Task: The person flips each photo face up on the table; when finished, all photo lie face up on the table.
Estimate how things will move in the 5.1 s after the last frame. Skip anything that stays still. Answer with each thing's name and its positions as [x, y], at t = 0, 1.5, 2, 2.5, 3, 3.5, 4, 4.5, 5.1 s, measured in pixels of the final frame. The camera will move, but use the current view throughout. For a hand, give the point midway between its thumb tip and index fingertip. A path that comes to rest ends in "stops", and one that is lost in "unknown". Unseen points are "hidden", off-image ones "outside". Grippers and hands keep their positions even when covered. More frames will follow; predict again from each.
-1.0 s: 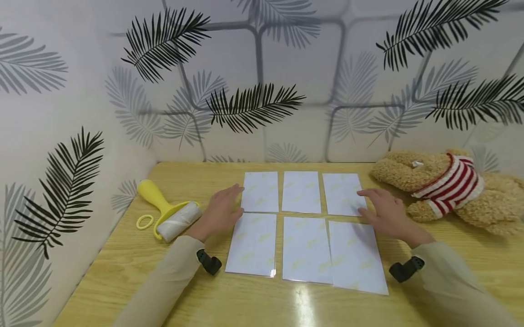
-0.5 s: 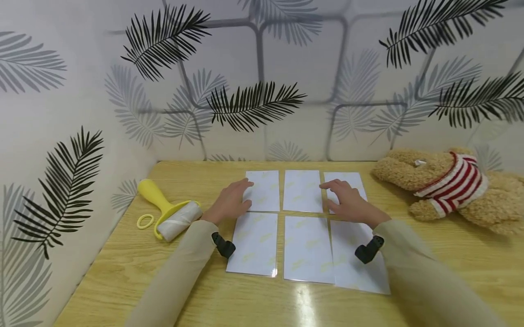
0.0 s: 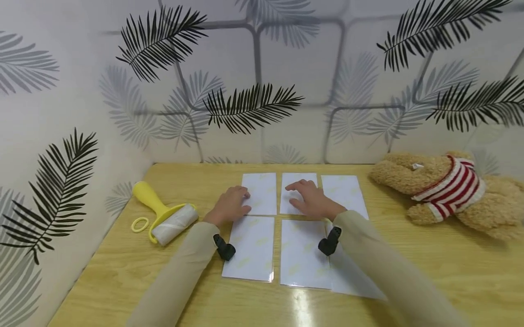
photo of potted white flowers: [260, 193] [260, 191] [260, 187] [255, 180] [255, 185] [266, 182] [268, 191] [263, 192] [261, 194]
left hand: [252, 199] [253, 200] [251, 188] [245, 173] [257, 175] [269, 187] [268, 201] [259, 200] [257, 199]
right hand: [287, 193] [270, 186] [275, 183] [268, 183] [262, 173] [269, 168] [277, 183] [275, 185] [283, 185]

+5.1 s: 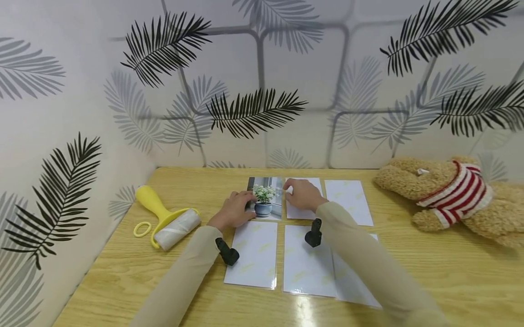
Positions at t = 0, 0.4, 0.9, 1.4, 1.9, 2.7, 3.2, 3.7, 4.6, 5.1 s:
photo of pink flowers: [305, 198] [305, 198] [305, 198] [307, 199] [308, 193] [302, 186] [303, 190] [305, 196] [319, 198] [312, 199]
left hand: [260, 204] [259, 190] [287, 199] [292, 206] [292, 206] [284, 186] [291, 184] [298, 179] [314, 209] [303, 209]
right hand: [285, 190] [307, 187] [315, 191] [315, 194] [320, 182] [311, 184] [305, 189] [304, 178] [327, 192] [319, 194]

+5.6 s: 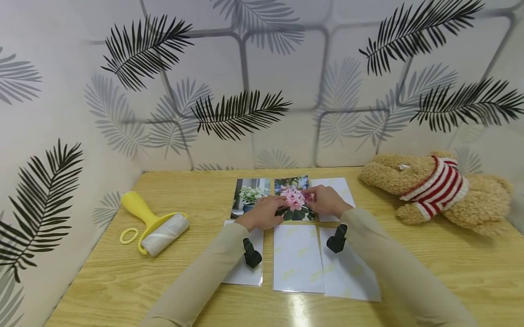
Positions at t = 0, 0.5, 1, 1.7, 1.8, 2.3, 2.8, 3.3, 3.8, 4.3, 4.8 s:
photo of orange maple leaves: [335, 196] [335, 196] [335, 196] [335, 196] [337, 200] [341, 196] [339, 193] [332, 191] [332, 192] [342, 197] [357, 194]
left hand: [287, 208] [287, 204] [310, 200] [330, 212] [330, 213] [329, 211] [324, 194] [311, 180] [323, 178] [334, 183] [352, 201]
right hand: [302, 195] [308, 194] [335, 193] [343, 196] [344, 195] [349, 190] [348, 187] [340, 189] [332, 181] [338, 175] [359, 187]

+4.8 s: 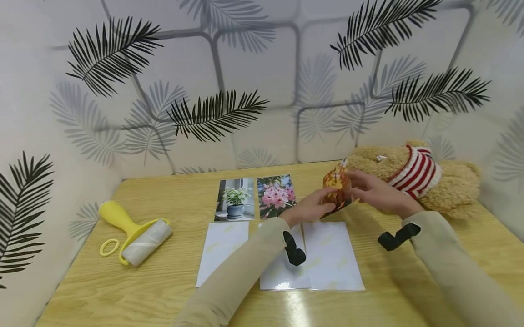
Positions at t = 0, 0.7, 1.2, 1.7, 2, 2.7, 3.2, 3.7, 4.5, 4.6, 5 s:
photo of orange maple leaves: [336, 188] [333, 197] [320, 195] stops
left hand: [333, 195] [321, 206] [310, 204] [309, 204] [306, 200] [260, 227] [216, 243] [214, 256] stops
right hand: [339, 181] [340, 194] [326, 192] [322, 193] [316, 194] [276, 220] [259, 228] [251, 226] [247, 220] [242, 225] [231, 234]

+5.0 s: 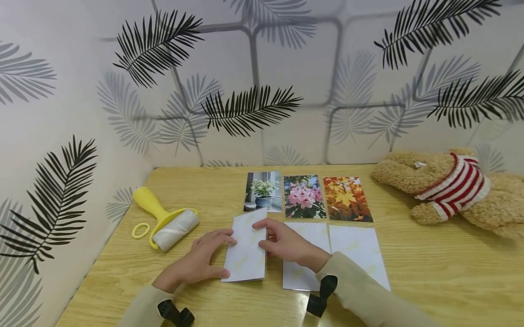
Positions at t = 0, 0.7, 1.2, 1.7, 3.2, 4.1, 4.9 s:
photo of red flowers: [246, 245] [244, 235] [240, 244] [244, 254] [264, 269] [252, 251] [251, 250]
left hand: [238, 251] [229, 222] [232, 225] [237, 222] [260, 267] [248, 250] [262, 246]
right hand: [257, 230] [260, 222] [253, 235] [257, 222] [279, 245] [266, 238] [313, 226]

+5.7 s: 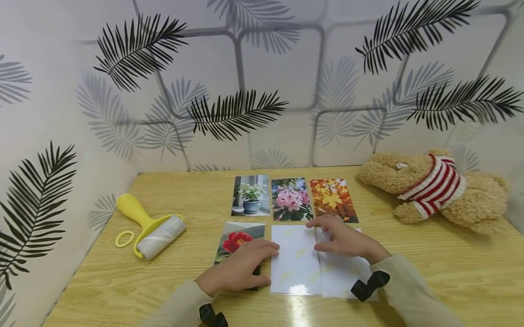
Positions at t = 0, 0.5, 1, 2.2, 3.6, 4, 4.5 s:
photo of autumn reeds: [296, 259] [295, 257] [295, 257] [290, 250] [318, 262] [305, 265] [296, 261]
left hand: [277, 260] [276, 262] [276, 261] [269, 226] [307, 277] [296, 279] [286, 273]
right hand: [307, 230] [308, 223] [301, 242] [298, 240] [319, 237] [307, 244] [298, 242]

